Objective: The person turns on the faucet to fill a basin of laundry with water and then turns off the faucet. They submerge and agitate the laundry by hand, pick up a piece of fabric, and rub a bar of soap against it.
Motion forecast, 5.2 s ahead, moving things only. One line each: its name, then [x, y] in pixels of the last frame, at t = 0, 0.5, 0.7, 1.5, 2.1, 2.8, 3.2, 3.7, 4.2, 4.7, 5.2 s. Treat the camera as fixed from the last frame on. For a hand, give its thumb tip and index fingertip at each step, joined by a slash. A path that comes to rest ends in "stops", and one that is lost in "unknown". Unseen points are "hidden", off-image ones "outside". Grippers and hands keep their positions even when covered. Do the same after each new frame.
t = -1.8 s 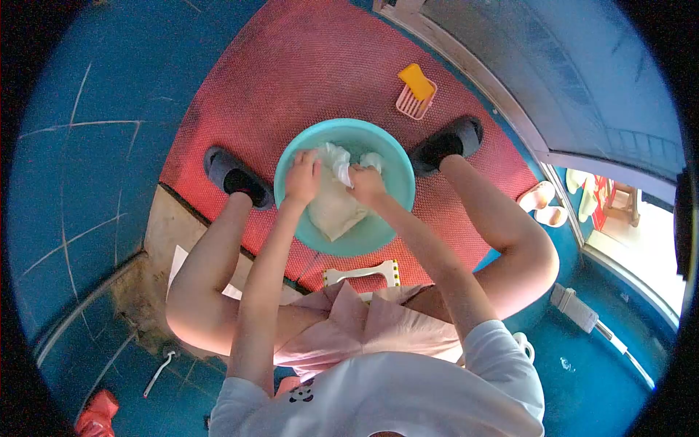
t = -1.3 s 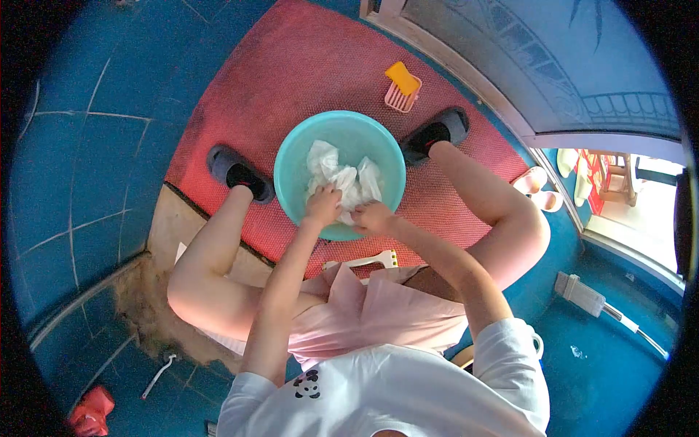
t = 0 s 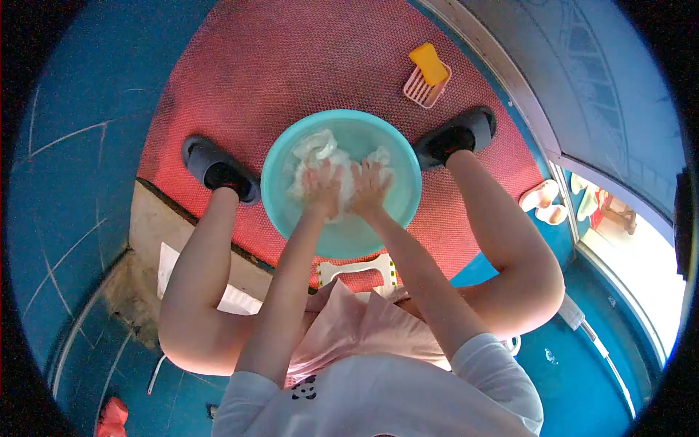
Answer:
white wet garment: [341, 175] [337, 184] [336, 192] [345, 188] [339, 181] [336, 175] [335, 190] [339, 197] [327, 200] [327, 195] [332, 201]
left hand: [333, 207]/[336, 166] [330, 195]/[316, 172] [327, 204]/[328, 193] [325, 210]/[320, 185] [320, 202]/[324, 167] [321, 193]/[320, 160] [316, 210]/[316, 192] [317, 231]/[312, 224] [330, 254]/[321, 242] [324, 245]/[318, 227] [323, 245]/[317, 230]
right hand: [346, 198]/[355, 163] [346, 182]/[349, 166] [349, 186]/[346, 179] [354, 244]/[339, 231] [352, 204]/[341, 174] [351, 187]/[343, 160] [362, 194]/[356, 174] [366, 221]/[363, 207] [341, 201]/[331, 186] [345, 204]/[345, 191] [347, 201]/[348, 190]

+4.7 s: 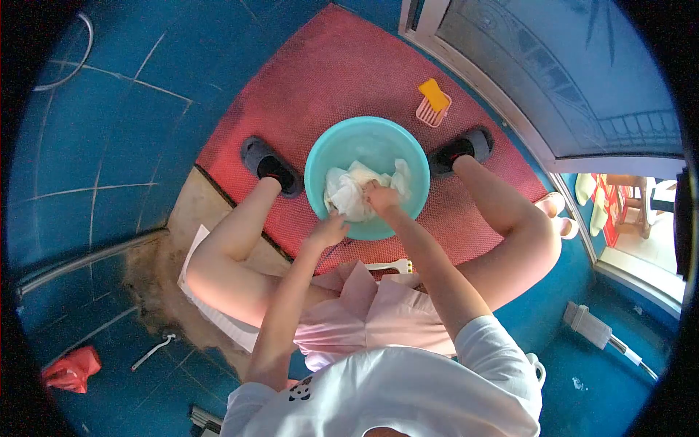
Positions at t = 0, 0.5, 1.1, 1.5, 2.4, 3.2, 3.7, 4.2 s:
white wet garment: [354, 190] [357, 193] [366, 186] [370, 161] [371, 181] [388, 195] [370, 170] [365, 153]
left hand: [347, 228]/[343, 216] [346, 232]/[342, 220] [357, 199]/[351, 183] [371, 163]/[355, 131] [354, 185]/[342, 159] [407, 178]/[409, 173] [368, 188]/[375, 195] [352, 181]/[356, 186]
right hand: [368, 199]/[369, 188] [369, 193]/[372, 185] [368, 167]/[368, 158] [373, 115]/[373, 102] [390, 151]/[379, 147] [415, 140]/[399, 124] [443, 131]/[445, 120] [420, 96]/[442, 82]

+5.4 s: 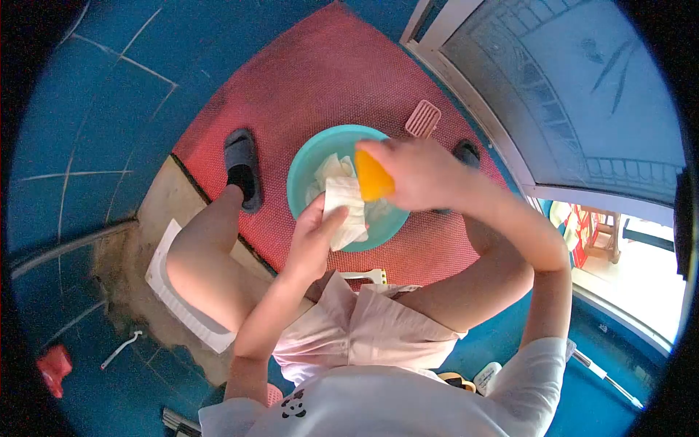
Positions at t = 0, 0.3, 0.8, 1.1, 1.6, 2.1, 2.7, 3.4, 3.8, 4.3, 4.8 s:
white wet garment: [344, 200] [345, 205] [333, 184] [333, 188] [354, 229] [332, 195] [330, 192] [355, 208] [346, 192] [348, 199] [343, 184]
orange bar of soap: [374, 175] [367, 209] [346, 234] [350, 223] [355, 200] [369, 223] [367, 216] [405, 200] [385, 246] [396, 204] [369, 236]
left hand: [343, 208]/[349, 191] [344, 215]/[365, 196] [323, 192]/[355, 189] [353, 207]/[363, 199] [337, 202]/[353, 183] [366, 227]/[375, 201] [363, 225]/[365, 199] [355, 213]/[375, 199] [324, 200]/[361, 192] [319, 200]/[363, 191] [310, 195]/[353, 187]
right hand: [391, 187]/[365, 144] [378, 198]/[370, 164] [358, 213]/[345, 190] [365, 207]/[349, 173] [393, 213]/[397, 127] [370, 193]/[349, 164] [368, 204]/[361, 165] [401, 166]/[397, 137] [358, 232]/[358, 214] [364, 201]/[366, 184] [349, 225]/[342, 206]

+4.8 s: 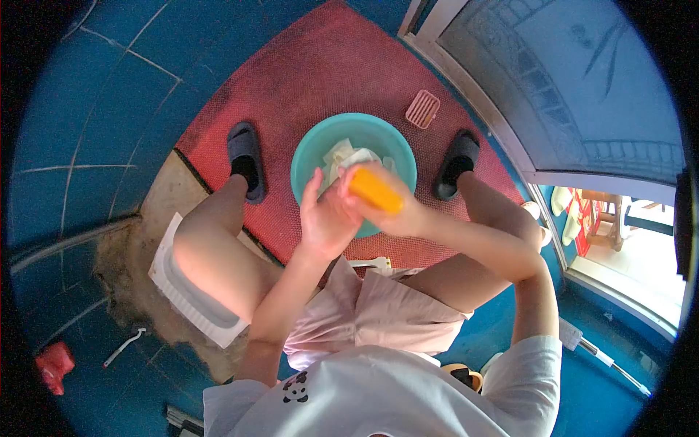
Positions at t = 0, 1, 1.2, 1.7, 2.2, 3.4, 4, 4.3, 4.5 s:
white wet garment: [347, 160] [344, 170] [346, 161] [358, 188] [359, 184] [350, 165] [357, 184] stops
orange bar of soap: [377, 190] [378, 162] [373, 182] [413, 170] [411, 175] [381, 214] [414, 141] [431, 126] [423, 138]
left hand: [315, 169]/[357, 163] [327, 172]/[377, 172] [321, 175]/[365, 168] [354, 187]/[372, 174] [368, 203]/[378, 183] [316, 177]/[385, 175] [355, 180]/[362, 166] [376, 204]/[379, 179] [345, 173]/[367, 168]
right hand: [354, 198]/[348, 177] [352, 179]/[349, 158] [348, 199]/[345, 174] [379, 177]/[381, 158] [377, 181]/[380, 151] [363, 234]/[348, 198] [400, 155]/[396, 127] [409, 151]/[410, 121] [401, 160]/[399, 132]

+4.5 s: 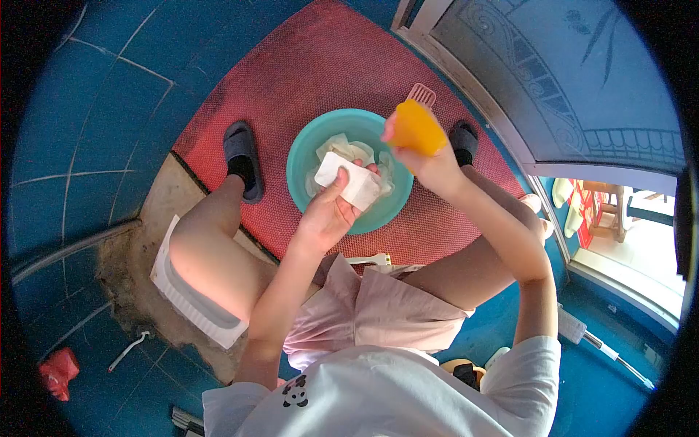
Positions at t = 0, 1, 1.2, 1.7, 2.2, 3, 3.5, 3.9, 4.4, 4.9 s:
white wet garment: [349, 175] [337, 164] [342, 168] [333, 153] [338, 166] [341, 174] [348, 175] [346, 168] [353, 147] [354, 149]
orange bar of soap: [416, 129] [377, 169] [382, 149] [367, 174] [378, 178] [376, 155] [390, 129] [456, 85] [424, 106] [421, 99]
left hand: [338, 168]/[360, 162] [322, 163]/[343, 149] [325, 163]/[348, 150] [316, 162]/[343, 147] [329, 169]/[350, 156] [330, 172]/[350, 158] [331, 170]/[355, 157] [326, 173]/[334, 161] [320, 168]/[326, 169] [328, 177]/[328, 169]
right hand: [394, 152]/[391, 124] [350, 179]/[348, 160] [355, 166]/[351, 142] [340, 194]/[336, 170] [351, 187]/[348, 173] [348, 184]/[342, 164] [363, 143]/[363, 131] [444, 74]/[442, 75] [419, 102]/[422, 97] [414, 97]/[430, 93]

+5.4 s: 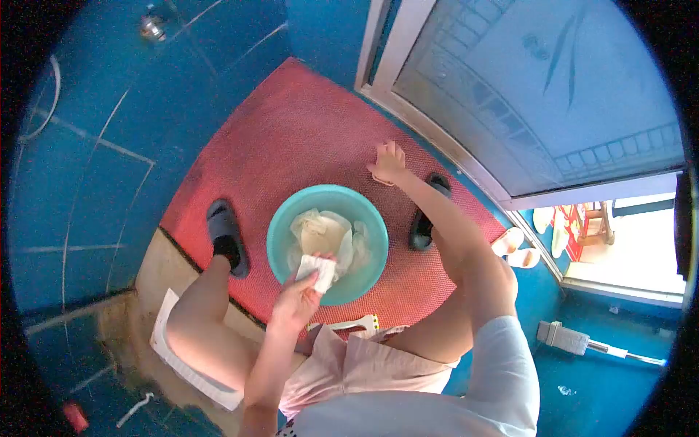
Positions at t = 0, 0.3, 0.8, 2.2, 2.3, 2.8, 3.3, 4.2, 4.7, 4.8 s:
white wet garment: [324, 250] [317, 269] [326, 275] [319, 270] [323, 277] [325, 279] [319, 267] [323, 263] stops
left hand: [311, 267]/[318, 254] [285, 266]/[303, 253] [294, 255]/[301, 241] [309, 233]/[319, 239] [309, 234]/[322, 235] [313, 233]/[316, 240] [317, 218]/[326, 233] [332, 238]/[337, 242] [334, 237]/[345, 240] [329, 233]/[342, 239]
right hand: [370, 165]/[382, 144] [300, 201]/[290, 206] [362, 235]/[348, 248] [336, 246]/[325, 240] [330, 248]/[322, 240] [325, 232]/[322, 234] [319, 238]/[328, 250] [339, 233]/[345, 240] [344, 224]/[348, 230] [341, 227]/[347, 233]

